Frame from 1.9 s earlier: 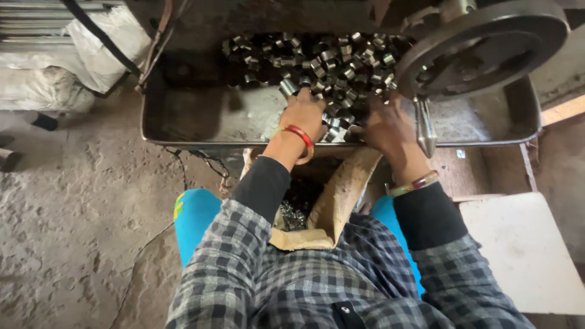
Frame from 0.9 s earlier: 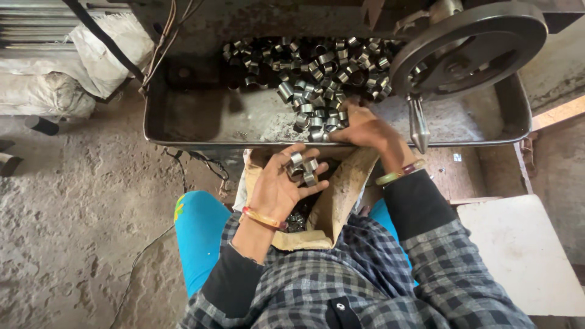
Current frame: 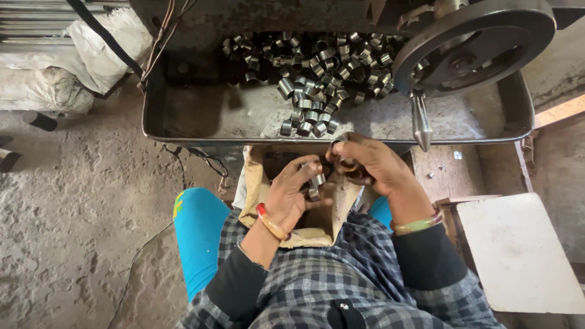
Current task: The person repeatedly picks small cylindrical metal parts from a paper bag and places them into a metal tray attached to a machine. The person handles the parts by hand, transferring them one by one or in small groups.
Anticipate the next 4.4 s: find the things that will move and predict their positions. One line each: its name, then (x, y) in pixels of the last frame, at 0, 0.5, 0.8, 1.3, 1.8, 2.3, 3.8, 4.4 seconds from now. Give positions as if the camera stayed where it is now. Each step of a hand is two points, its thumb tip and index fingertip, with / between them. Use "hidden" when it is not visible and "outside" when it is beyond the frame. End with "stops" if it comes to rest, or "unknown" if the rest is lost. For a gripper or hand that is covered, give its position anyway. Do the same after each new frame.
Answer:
handful of metal rings: (347, 163) (356, 189) (350, 196) (353, 198) (349, 194) (358, 192) hidden hidden
handful of metal rings: hidden hidden (309, 97) (301, 100) (311, 165) (311, 186) hidden hidden
left hand: (313, 170)/(318, 160) (317, 133)/(315, 120) (330, 136)/(326, 103) (309, 108)/(308, 92) (289, 152)/(310, 149) (304, 190)/(313, 180) (275, 110)/(281, 102) (273, 109)/(279, 106)
right hand: (340, 148)/(333, 154) (363, 164)/(355, 178) (353, 176)/(349, 182) (358, 179)/(338, 182) (354, 181)/(334, 173) (364, 181)/(348, 174) unknown

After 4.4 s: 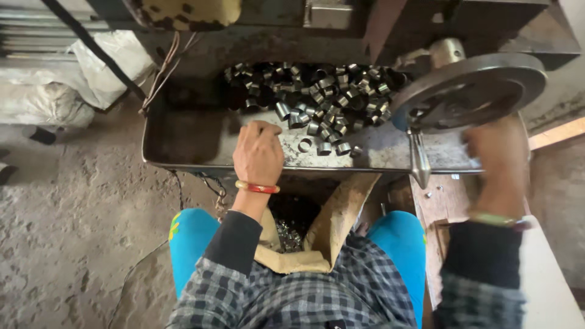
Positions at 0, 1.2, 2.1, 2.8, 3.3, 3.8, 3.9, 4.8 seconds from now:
pile of metal rings: (322, 97) (322, 97) (322, 97) (332, 102) (334, 111) (326, 102) (319, 105) (314, 124)
left hand: (274, 136)/(279, 133) (284, 138)/(275, 131) (278, 135)/(270, 124) (288, 96)/(275, 84) (306, 80)/(287, 66) (303, 87)/(296, 83) (295, 79)/(283, 76) (306, 99)/(293, 97)
right hand: (471, 134)/(476, 133) (453, 251)/(441, 233) (459, 88)/(461, 84) (402, 106)/(407, 86) (373, 110)/(383, 91) (346, 112)/(350, 93) (357, 99)/(370, 78) (340, 104)/(355, 79)

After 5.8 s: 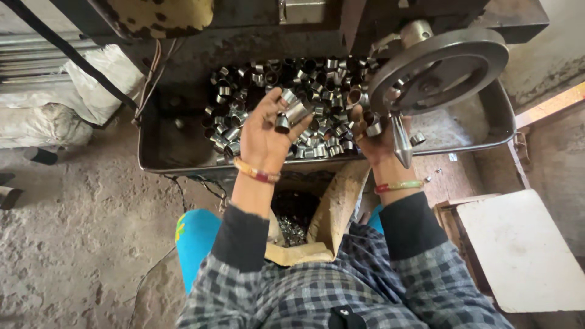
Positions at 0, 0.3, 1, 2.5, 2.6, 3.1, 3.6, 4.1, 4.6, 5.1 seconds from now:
handful of metal rings: (291, 110) (304, 157) (328, 199) hidden hidden hidden hidden hidden hidden hidden
handful of metal rings: (368, 123) (374, 144) (424, 216) (395, 220) (396, 219) (367, 248) (329, 275) (323, 304) (316, 297) (311, 283)
left hand: (272, 108)/(279, 91) (293, 167)/(293, 131) (310, 189)/(322, 177) (299, 256)/(298, 256) (296, 256)/(297, 255) (296, 220)/(296, 215) (277, 208)/(273, 204) (277, 225)/(271, 221) (280, 228)/(273, 224) (274, 218)/(262, 217)
right hand: (397, 94)/(377, 90) (390, 121)/(368, 116) (446, 203)/(417, 181) (413, 203)/(384, 186) (414, 203)/(384, 185) (383, 230)/(354, 215) (339, 256)/(311, 244) (334, 289)/(301, 279) (325, 281)/(294, 272) (315, 267)/(291, 259)

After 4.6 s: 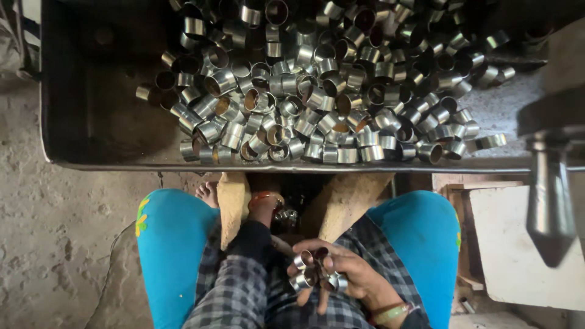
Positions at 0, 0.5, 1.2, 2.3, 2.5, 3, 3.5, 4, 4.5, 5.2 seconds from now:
handful of metal rings: (316, 272) (312, 258) (328, 244) (361, 212) (373, 209) (371, 214) (376, 219) (353, 219) (345, 225) (355, 201)
handful of metal rings: hidden hidden hidden (304, 192) (308, 200) (295, 188) (357, 181) hidden hidden hidden
handful of metal rings: hidden hidden hidden hidden hidden hidden hidden (208, 99) (230, 106) (310, 205)
left hand: (279, 203)/(272, 199) (275, 192)/(263, 190) (299, 147)/(276, 117) (286, 178)/(303, 167) (292, 191)/(306, 175) (273, 172)/(292, 176) (368, 190)/(364, 160) (234, 117)/(201, 81) (241, 118)/(236, 97) (296, 199)/(312, 182)
right hand: (327, 258)/(295, 246) (318, 243)/(292, 234) (336, 227)/(312, 217) (374, 202)/(353, 183) (388, 198)/(368, 177) (384, 201)/(366, 184) (390, 202)/(374, 188) (363, 204)/(345, 192) (354, 209)/(335, 196) (370, 191)/(351, 168)

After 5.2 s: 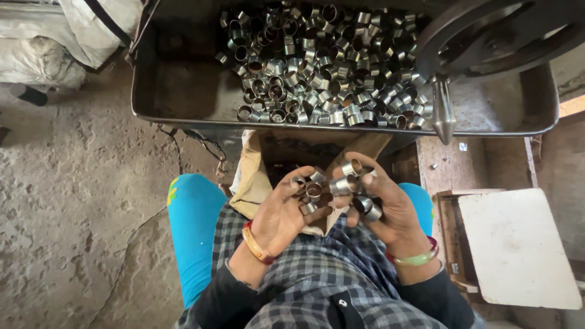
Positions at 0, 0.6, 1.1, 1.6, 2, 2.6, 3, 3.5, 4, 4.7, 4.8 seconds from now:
handful of metal rings: (355, 189) (356, 196) (342, 196) (338, 200) (331, 200) (336, 212) (340, 207) (337, 209) (350, 194) (341, 191) (343, 193)
handful of metal rings: hidden hidden hidden hidden hidden hidden (263, 88) (248, 77) (293, 146) (316, 179) (314, 181)
left hand: (296, 184)/(312, 169) (320, 196)/(318, 177) (305, 188)/(310, 184) (300, 195)/(302, 183) (313, 219)/(311, 198) (316, 215)/(299, 185) (289, 116)/(277, 73) (251, 68)/(247, 53) (270, 136)/(296, 128) (308, 172)/(319, 157) (306, 171)/(318, 162)
right hand: (370, 178)/(352, 157) (367, 182)/(349, 165) (360, 189)/(338, 167) (350, 206)/(334, 174) (340, 207)/(329, 178) (330, 202)/(321, 184) (335, 188)/(325, 189) (331, 188)/(322, 191) (352, 174)/(332, 171) (349, 171)/(323, 160) (348, 173)/(324, 165)

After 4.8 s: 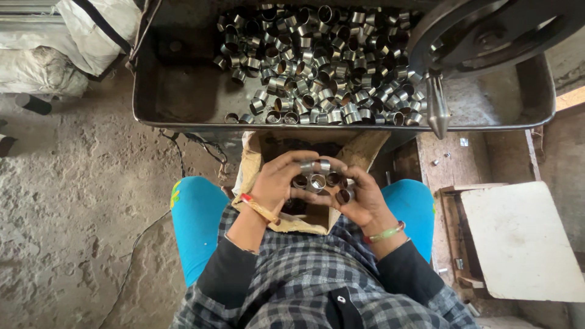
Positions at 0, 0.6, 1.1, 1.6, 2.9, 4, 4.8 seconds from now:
handful of metal rings: (340, 187) (355, 193) (351, 186) (368, 179) hidden hidden hidden
handful of metal rings: (311, 176) (299, 172) (307, 185) (304, 185) hidden hidden hidden
handful of metal rings: hidden hidden hidden hidden (259, 97) (312, 181) hidden
handful of metal rings: hidden hidden hidden hidden (395, 104) (347, 164) hidden
left hand: (302, 166)/(314, 157) (287, 168)/(300, 166) (299, 176)/(313, 177) (295, 173)/(311, 171) (271, 119)/(265, 97) (295, 163)/(315, 159) (286, 134)/(281, 121)
right hand: (344, 168)/(320, 160) (358, 175)/(341, 174) (357, 166)/(337, 170) (381, 161)/(375, 160) (392, 116)/(399, 96) (338, 147)/(324, 137) (403, 115)/(413, 91)

